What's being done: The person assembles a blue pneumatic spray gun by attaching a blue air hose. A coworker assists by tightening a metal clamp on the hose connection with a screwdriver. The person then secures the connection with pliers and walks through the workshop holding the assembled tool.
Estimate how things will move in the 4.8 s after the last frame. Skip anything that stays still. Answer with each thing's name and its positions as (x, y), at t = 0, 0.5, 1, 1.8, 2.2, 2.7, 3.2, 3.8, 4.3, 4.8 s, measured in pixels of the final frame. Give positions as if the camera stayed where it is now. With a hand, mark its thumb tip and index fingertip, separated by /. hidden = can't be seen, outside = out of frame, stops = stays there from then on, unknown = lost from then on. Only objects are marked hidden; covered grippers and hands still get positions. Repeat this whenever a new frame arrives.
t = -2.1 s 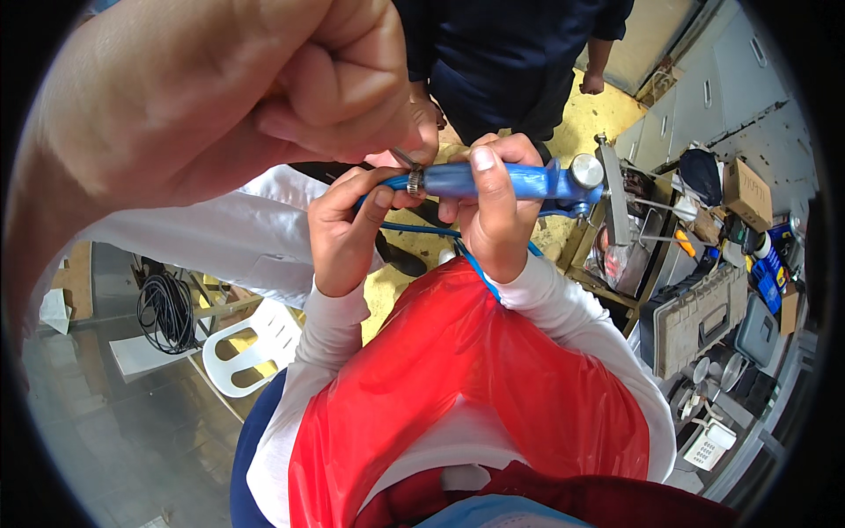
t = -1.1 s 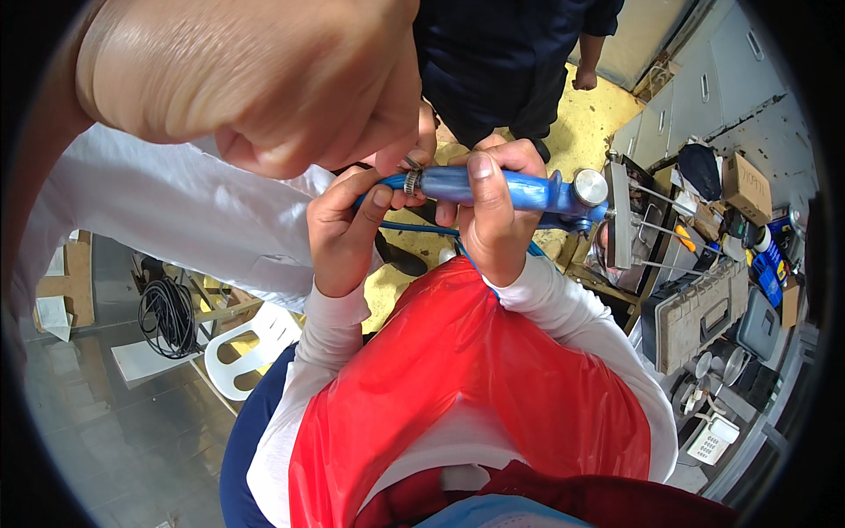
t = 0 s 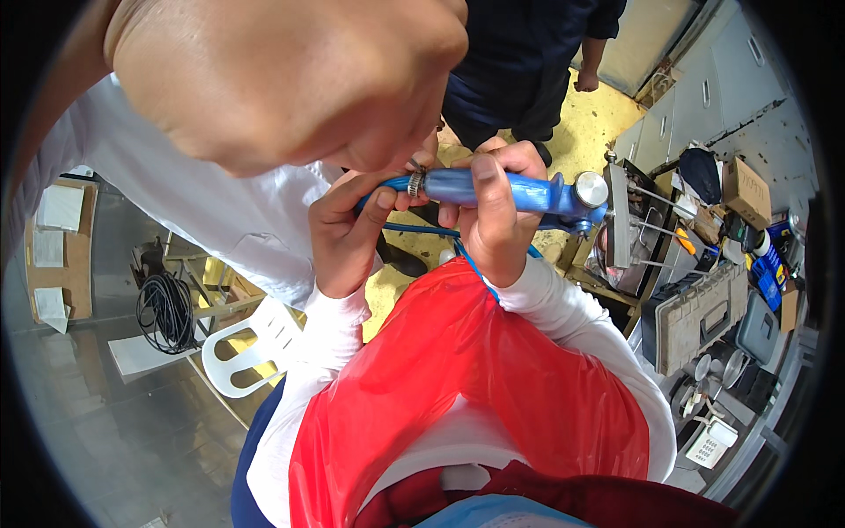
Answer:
blue pneumatic spray gun: (532, 193) (534, 171) (534, 163) (542, 158) (544, 162) (543, 163) (539, 160) (538, 164) (531, 153) (533, 162)
blue air hose: (393, 183) (396, 175) (390, 177) (408, 174) (409, 177) (409, 177) (407, 178) (408, 178) (402, 183) (400, 176)
left hand: (393, 189)/(404, 171) (395, 181)/(406, 164) (393, 184)/(403, 179) (408, 177)/(426, 175) (415, 181)/(432, 181) (411, 179)/(432, 182) (410, 179)/(433, 186) (408, 176)/(428, 178) (404, 184)/(420, 188) (404, 175)/(420, 182)
right hand: (480, 160)/(483, 165) (482, 146)/(487, 148) (518, 131)/(499, 155) (509, 119)/(498, 136) (508, 124)/(500, 140) (505, 123)/(499, 140) (496, 125)/(492, 140) (490, 128)/(490, 143) (487, 123)/(482, 141) (488, 123)/(482, 139)

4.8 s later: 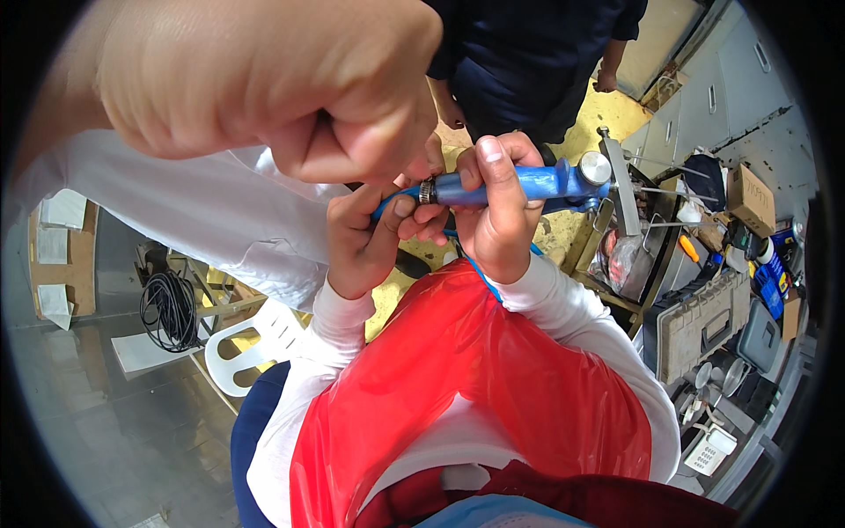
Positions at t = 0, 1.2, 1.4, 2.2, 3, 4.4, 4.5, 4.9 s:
blue air hose: (404, 194) (385, 214) (401, 195) (379, 218) (382, 216) (413, 198) (486, 282) (396, 201)
left hand: (408, 194)/(424, 200) (409, 201)/(427, 177) (403, 196)/(425, 183) (407, 202)/(428, 200) (410, 198)/(427, 197) (407, 206)/(425, 206) (405, 205)/(424, 202) (407, 206)/(422, 198)

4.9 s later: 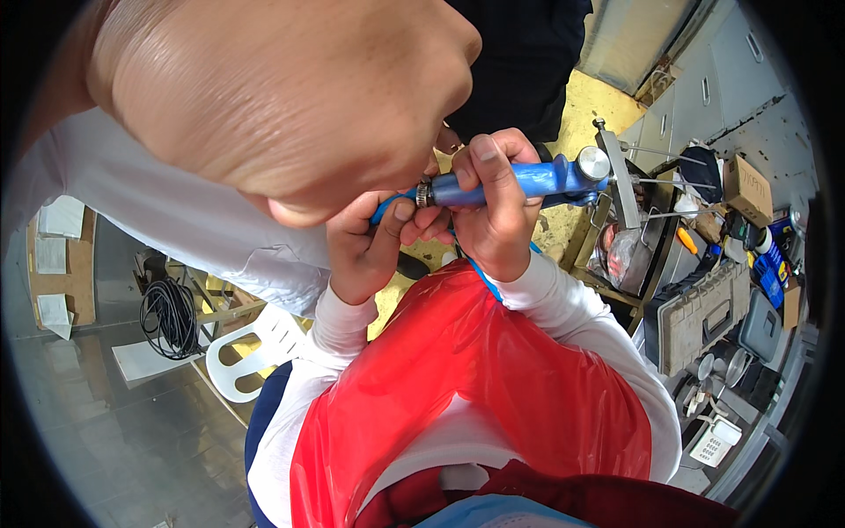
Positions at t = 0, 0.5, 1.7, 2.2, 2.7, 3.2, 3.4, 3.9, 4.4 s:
blue pneumatic spray gun: (536, 180) (539, 173) (539, 178) (538, 177) (543, 178) (561, 189) (555, 187) (554, 182) (558, 175)
blue air hose: (393, 201) (400, 197) (393, 204) (414, 195) (402, 202) (449, 248) (464, 258) (493, 273) (497, 273)
left hand: (404, 205)/(419, 197) (408, 199)/(425, 191) (414, 196)/(426, 205) (408, 195)/(430, 193) (416, 205)/(413, 214) (459, 264)/(457, 247) (456, 271)/(456, 251) (465, 252)/(457, 230) (477, 240)/(471, 215)
right hand: (488, 141)/(483, 162) (495, 134)/(486, 153) (492, 142)/(488, 164) (491, 139)/(489, 162) (498, 154)/(495, 159) (594, 149)/(575, 180) (617, 177)/(582, 197) (632, 183)/(581, 188) (636, 169)/(583, 175)

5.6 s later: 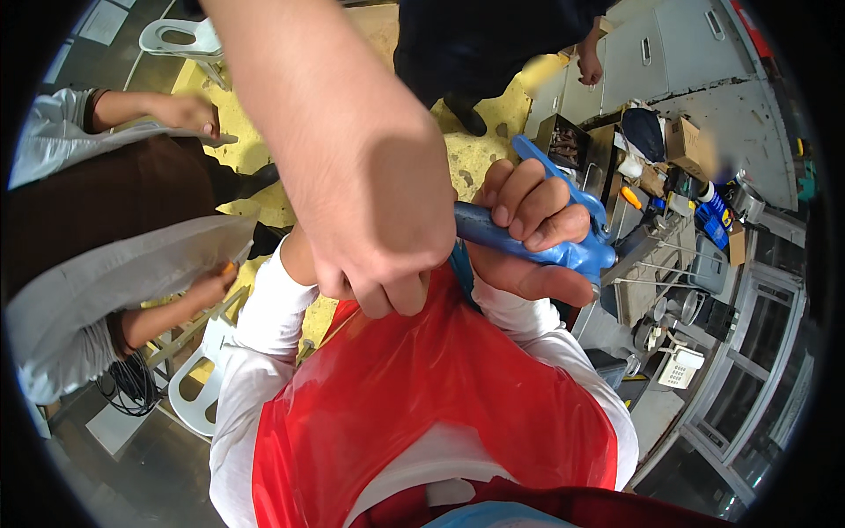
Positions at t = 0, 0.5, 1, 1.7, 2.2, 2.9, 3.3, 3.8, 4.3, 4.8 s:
blue pneumatic spray gun: (548, 247) (540, 270) (516, 335) (490, 384) (527, 344) (574, 363) (565, 374) (590, 339) (605, 325) (614, 343)
blue air hose: (461, 261) (403, 241) (374, 186) (368, 179) (419, 239) (477, 276) (417, 291) (492, 334) (509, 266) (486, 288)
left hand: (428, 241)/(432, 212) (424, 265)/(418, 221) (410, 317)/(407, 273) (362, 336)/(363, 327) (427, 317)/(425, 254) (434, 313)/(460, 264) (427, 312)/(466, 279) (487, 296)/(522, 275) (514, 284)/(543, 256) (497, 301)/(536, 274)
right hand: (589, 318)/(532, 250) (538, 298)/(516, 247) (496, 366)/(490, 318) (447, 391)/(458, 365) (518, 377)/(518, 312) (563, 356)/(538, 323) (583, 366)/(544, 356) (628, 325)/(600, 331) (644, 308)/(632, 292) (638, 335)/(606, 334)

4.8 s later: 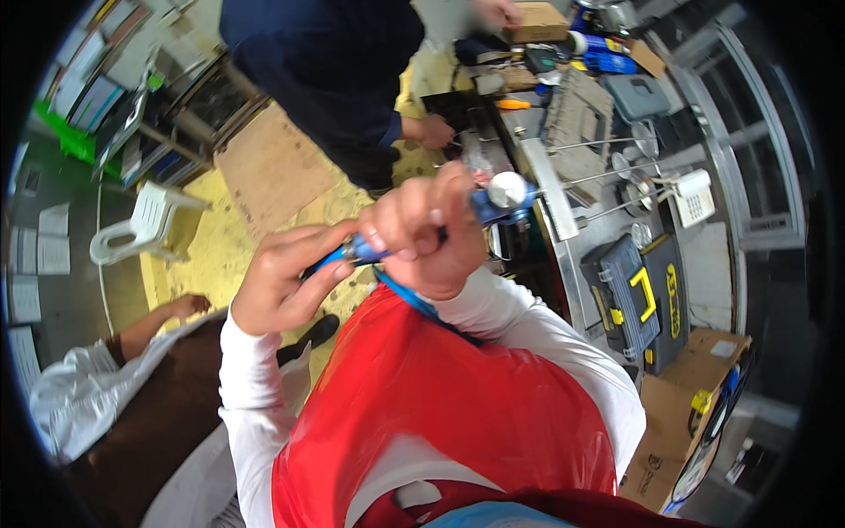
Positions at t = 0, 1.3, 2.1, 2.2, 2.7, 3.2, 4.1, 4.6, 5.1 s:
blue pneumatic spray gun: (456, 219) (451, 146) (393, 136) (387, 136) (373, 148) (349, 139) (335, 135) stops
blue air hose: (326, 261) (311, 178) (271, 187) (270, 190) (265, 193) (244, 200) (225, 202) stops
left hand: (348, 266)/(359, 225) (305, 194)/(317, 192) (264, 204)/(280, 206) (263, 208)/(278, 209) (260, 215)/(272, 210) (238, 223)/(257, 231) (222, 221)/(244, 229) (226, 214)/(246, 214) (227, 216)/(246, 211)
right hand: (466, 192)/(447, 218) (433, 109)/(407, 110) (384, 123)/(344, 114) (384, 124)/(339, 117) (384, 132)/(333, 117) (367, 128)/(319, 111) (336, 116)/(286, 107) (335, 113)/(288, 104) (343, 114)/(297, 103)

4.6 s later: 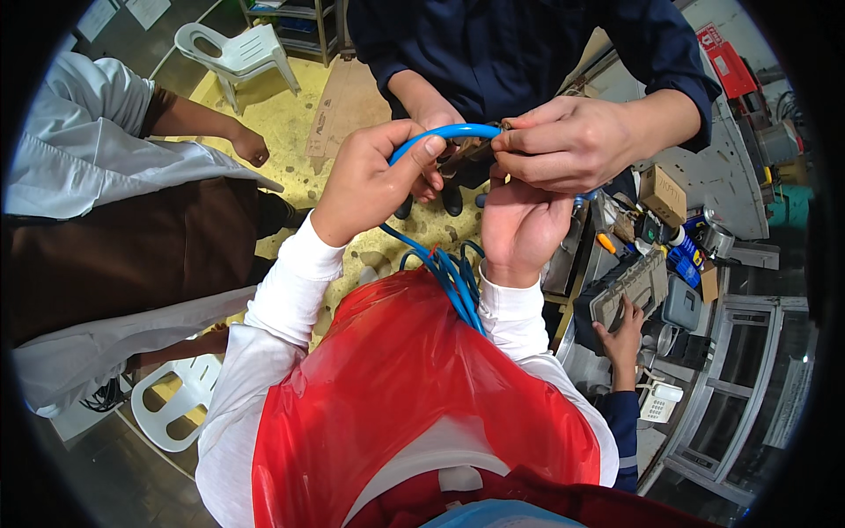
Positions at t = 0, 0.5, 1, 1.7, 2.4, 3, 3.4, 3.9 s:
blue pneumatic spray gun: (561, 182) (557, 180) (561, 180) (535, 151) (534, 146) (533, 147) (540, 154) (547, 164)
left hand: (440, 142)/(441, 157) (442, 146)/(448, 155) (448, 150)/(437, 164) (443, 147)/(436, 152) (443, 146)/(432, 157) (445, 148)/(433, 157) (449, 150)/(438, 160) (457, 147)/(448, 159)

